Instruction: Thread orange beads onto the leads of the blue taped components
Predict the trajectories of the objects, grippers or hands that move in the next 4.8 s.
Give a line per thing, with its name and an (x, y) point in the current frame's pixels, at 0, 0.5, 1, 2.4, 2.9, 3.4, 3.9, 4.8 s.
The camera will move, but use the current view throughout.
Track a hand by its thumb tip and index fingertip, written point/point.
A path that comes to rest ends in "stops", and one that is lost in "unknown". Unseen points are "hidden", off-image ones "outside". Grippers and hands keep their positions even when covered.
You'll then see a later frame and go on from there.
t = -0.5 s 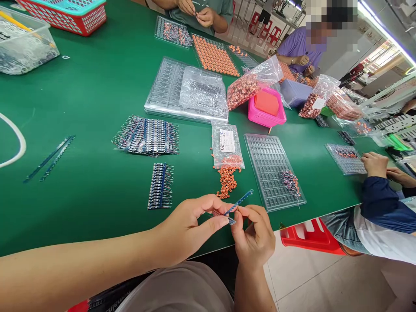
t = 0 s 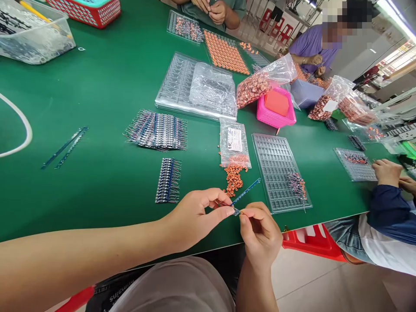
blue component strip: (246, 192) (247, 193) (246, 192) (245, 190) (245, 190) (247, 195) (247, 200) (247, 201)
small blue component with wire leads: (237, 212) (236, 213) (237, 213) (236, 216) (237, 218) (235, 225) (233, 226) (232, 226)
small orange bead: (242, 212) (242, 212) (242, 212) (242, 214) (242, 215) (240, 228) stops
left hand: (235, 208)/(231, 212) (234, 209)/(232, 213) (235, 209)/(232, 214) (236, 213)/(233, 215) (236, 213)/(233, 217) (236, 214)/(232, 225) (233, 217)/(229, 227) (232, 217)/(229, 227)
right hand: (242, 214)/(241, 216) (241, 214)/(241, 215) (241, 214)/(240, 216) (241, 216)/(241, 218) (241, 216)/(242, 218) (241, 223)/(238, 218) (237, 223)/(234, 222) (235, 222)/(234, 222)

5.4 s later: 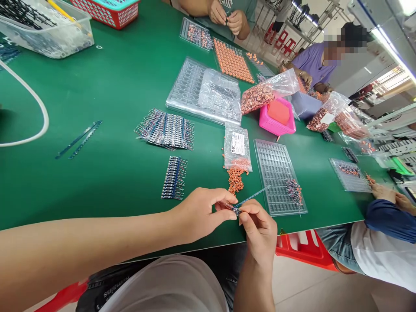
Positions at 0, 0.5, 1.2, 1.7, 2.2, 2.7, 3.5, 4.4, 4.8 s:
blue component strip: (251, 198) (248, 216) (236, 171) (234, 162) (236, 171) (251, 202) (248, 204) (246, 192) (247, 192)
small blue component with wire leads: (237, 212) (237, 223) (302, 190) hidden hidden hidden hidden hidden hidden
small orange bead: hidden hidden hidden hidden (235, 196) (246, 211) stops
left hand: (236, 212)/(238, 208) (234, 218)/(229, 226) (232, 185)/(227, 191) (228, 181)/(224, 184) (231, 185)/(227, 190) (239, 214)/(238, 217) (238, 215)/(238, 220) (240, 209)/(234, 212) (240, 209)/(234, 211)
right hand: (242, 213)/(240, 212) (241, 222)/(238, 220) (306, 187)/(304, 186) (239, 202)/(234, 197) (239, 199)/(236, 201) (247, 213)/(245, 213) (244, 215)/(246, 210) (245, 215)/(244, 213) (242, 215)/(243, 213)

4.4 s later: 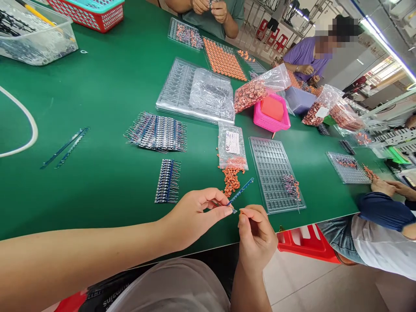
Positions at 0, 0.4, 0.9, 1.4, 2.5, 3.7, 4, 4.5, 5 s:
blue component strip: (240, 192) (242, 191) (243, 192) (242, 189) (244, 198) (243, 199) (244, 195) (248, 194) (247, 214)
small blue component with wire leads: (235, 211) (235, 212) (235, 211) (234, 213) (232, 224) (228, 224) (231, 218) (234, 212) (233, 224)
small orange bead: (241, 211) (239, 210) (239, 211) (238, 213) (235, 229) (232, 228) (234, 222) hidden hidden
left hand: (234, 209)/(229, 212) (235, 208)/(229, 211) (235, 209)/(230, 212) (235, 210)/(231, 213) (232, 217)/(228, 226) (229, 217)/(225, 227) (231, 211)/(228, 219) (232, 211)/(232, 209) (230, 218)/(226, 226)
right hand: (241, 214)/(240, 212) (239, 215)/(238, 212) (239, 215)/(239, 212) (238, 214)/(237, 212) (235, 222)/(232, 221) (231, 221)/(229, 221) (235, 216)/(232, 215) (238, 213)/(238, 211) (237, 225)/(235, 221)

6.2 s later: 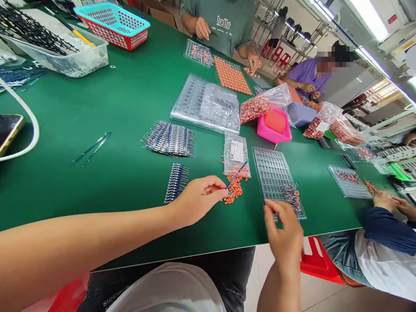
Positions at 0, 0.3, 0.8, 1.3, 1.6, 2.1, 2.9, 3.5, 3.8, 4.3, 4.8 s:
blue component strip: (237, 175) (238, 174) (238, 176) (254, 212) (253, 212) (250, 210) (251, 207) (253, 209) (255, 212) (249, 198) (245, 190)
small blue component with wire leads: hidden hidden hidden (240, 223) (239, 223) (239, 222) (238, 220) (239, 222) (239, 223) (238, 217) (236, 213)
small orange bead: hidden hidden (236, 199) (245, 216) (245, 215) (242, 216) (241, 215) (242, 217) (242, 218) (239, 215) (238, 215)
left hand: (230, 192)/(225, 194) (231, 192)/(226, 194) (230, 192)/(227, 196) (235, 218)/(238, 222) (236, 218)/(237, 223) (235, 219)/(238, 222) (234, 215)/(238, 219) (235, 218)/(237, 220) (236, 218)/(235, 223) (235, 211)/(235, 215) (234, 207)/(230, 212)
right hand: (267, 207)/(264, 201) (241, 203)/(235, 196) (239, 200)/(237, 203) (245, 216)/(244, 219) (245, 217)/(245, 217) (244, 218)/(245, 216) (241, 219)/(242, 214) (243, 220)/(242, 217) (243, 217)/(243, 217) (240, 219)/(240, 213) (238, 218)/(239, 214)

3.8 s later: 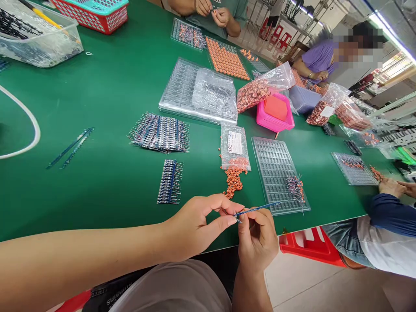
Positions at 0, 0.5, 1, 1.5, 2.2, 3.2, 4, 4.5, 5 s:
blue component strip: (256, 209) (249, 194) (245, 185) (247, 191) (249, 193) (250, 196) (253, 201) stops
small blue component with wire leads: (239, 221) (237, 216) (235, 211) (237, 212) (238, 212) (237, 216) (235, 225) stops
small orange bead: (243, 214) (239, 211) (238, 211) (241, 212) (242, 214) (241, 219) (238, 232) stops
left hand: (235, 217)/(235, 222) (234, 209)/(234, 212) (233, 205)/(229, 210) (236, 208)/(232, 213) (236, 209)/(233, 214) (234, 212)/(231, 219) (234, 218)/(230, 226) stops
right hand: (244, 214)/(243, 213) (241, 215)/(240, 210) (239, 214)/(239, 211) (242, 216)/(242, 214) (241, 217)/(242, 216) (239, 220)/(240, 219) (237, 226)/(237, 225) (236, 224)/(235, 224) (235, 222)/(234, 223)

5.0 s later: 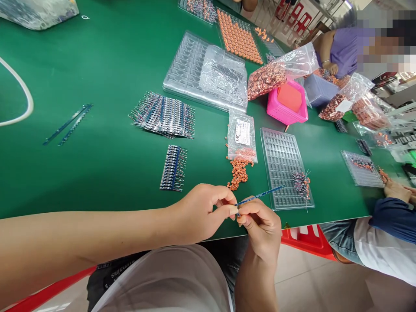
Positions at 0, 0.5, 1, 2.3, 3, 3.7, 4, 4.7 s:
blue component strip: (259, 196) (259, 198) (257, 189) (233, 204) (251, 186) (251, 190) (252, 190) (252, 183)
small blue component with wire leads: (237, 217) (237, 217) (237, 212) (244, 209) (242, 215) (238, 216) (238, 216) (238, 210)
left hand: (237, 208)/(233, 217) (236, 208)/(232, 218) (238, 205)/(235, 214) (237, 207)/(240, 210) (241, 210)/(233, 219) (235, 208)/(232, 222) (232, 209)/(229, 223) (237, 206)/(233, 212)
right hand: (239, 214)/(238, 216) (238, 215)/(238, 216) (239, 212)/(239, 214) (243, 212)/(246, 211) (246, 218)/(242, 216) (242, 213)/(237, 213) (242, 213)/(237, 214) (242, 208)/(238, 209)

